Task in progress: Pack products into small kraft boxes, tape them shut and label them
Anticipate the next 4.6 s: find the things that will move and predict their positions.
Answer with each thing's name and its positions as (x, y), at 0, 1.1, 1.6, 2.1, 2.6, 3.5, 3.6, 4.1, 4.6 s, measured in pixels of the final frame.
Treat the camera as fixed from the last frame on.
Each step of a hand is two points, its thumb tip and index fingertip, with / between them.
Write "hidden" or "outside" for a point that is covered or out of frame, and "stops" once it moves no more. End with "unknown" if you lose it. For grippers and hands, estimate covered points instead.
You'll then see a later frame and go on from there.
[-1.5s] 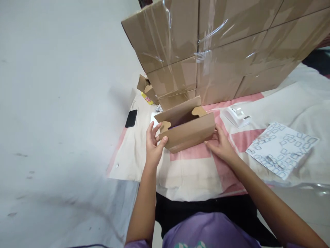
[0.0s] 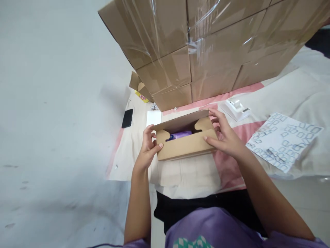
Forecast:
left hand: (163, 143)/(153, 125) (194, 156)/(190, 135) (189, 154)/(189, 134) (190, 154)/(190, 134) (190, 154)/(189, 135) stops
right hand: (202, 137)/(207, 109) (212, 137)/(201, 135) (267, 106)/(259, 106) (246, 106)/(249, 110) (244, 103)/(250, 112) (235, 107)/(240, 108) (234, 108)/(239, 108) (237, 106)/(240, 110) (237, 106)/(243, 107)

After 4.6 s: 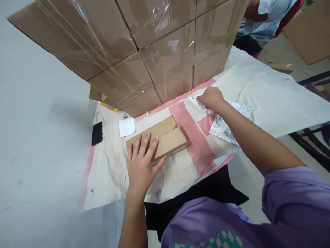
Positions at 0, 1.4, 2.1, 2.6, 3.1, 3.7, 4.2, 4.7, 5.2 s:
white label sheet: (227, 125) (227, 125) (227, 125) (227, 125) (227, 125) (182, 126) (184, 126) (200, 131) (196, 131)
strip of clear tape: hidden hidden hidden hidden (195, 102) (173, 112) (195, 119) (209, 124) (184, 150)
left hand: (162, 154)/(158, 138) (163, 154)/(157, 138) (163, 155)/(157, 138) (163, 156)/(157, 138) (163, 155)/(157, 137) (160, 155)/(161, 144) (216, 157)/(196, 136) (213, 150)/(213, 139) (182, 170)/(175, 156)
right hand: (198, 101)/(202, 101) (201, 104)/(209, 103) (205, 105)/(214, 109) (204, 103)/(214, 109) (198, 101)/(205, 109) (183, 104)/(184, 112) (199, 112)/(199, 114) (214, 122)/(211, 124) (195, 158)/(191, 160)

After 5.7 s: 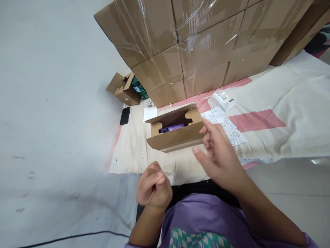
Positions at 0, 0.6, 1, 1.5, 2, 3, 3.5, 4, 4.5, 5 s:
white label sheet: (225, 125) (225, 125) (225, 125) (225, 125) (225, 125) (225, 125) (218, 128) stops
strip of clear tape: (153, 193) (160, 133) (165, 131) (164, 130) (165, 128) hidden hidden hidden hidden hidden
left hand: (164, 176)/(166, 173) (157, 131)/(159, 133) (166, 128)/(166, 130) (167, 132)/(167, 128) (164, 124)/(166, 122) (169, 144)/(170, 134) (223, 169)/(231, 168) (237, 158)/(236, 142) stops
right hand: (195, 149)/(197, 121) (172, 127)/(169, 119) (172, 134)/(170, 119) (172, 134)/(170, 119) (172, 133)/(170, 119) (186, 131)/(180, 127) (226, 122)/(222, 116) (231, 122)/(224, 123) (229, 123)/(227, 126) (233, 116)/(231, 119)

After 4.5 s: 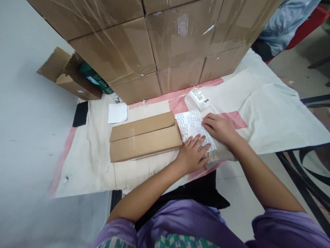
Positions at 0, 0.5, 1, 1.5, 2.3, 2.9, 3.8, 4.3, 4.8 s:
small smooth kraft box: (145, 136) (145, 136) (145, 136) (145, 143) stops
left hand: (209, 159)/(209, 145) (209, 159)/(209, 145) (199, 173)/(208, 163) (134, 161)/(134, 137) (134, 163)/(133, 140) stops
right hand: (205, 125)/(202, 127) (208, 117)/(206, 120) (203, 126)/(200, 128) (184, 139)/(180, 139) (181, 145)/(178, 146) (182, 145)/(180, 146) (180, 147)/(178, 149) (180, 146)/(178, 149) (179, 147)/(177, 146)

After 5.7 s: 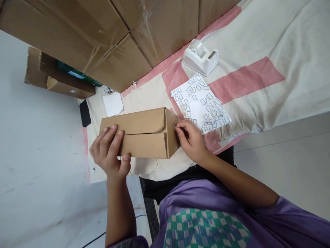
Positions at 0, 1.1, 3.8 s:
left hand: (127, 154)/(123, 131) (127, 152)/(122, 131) (67, 89)/(42, 76)
right hand: (179, 128)/(177, 131) (217, 106)/(213, 112) (76, 100)/(73, 76)

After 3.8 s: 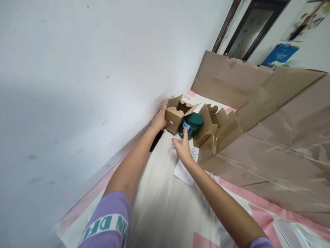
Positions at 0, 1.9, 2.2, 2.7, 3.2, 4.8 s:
green lidded jar: (191, 126) (191, 126) (191, 126) (191, 126) (182, 155) (233, 173)

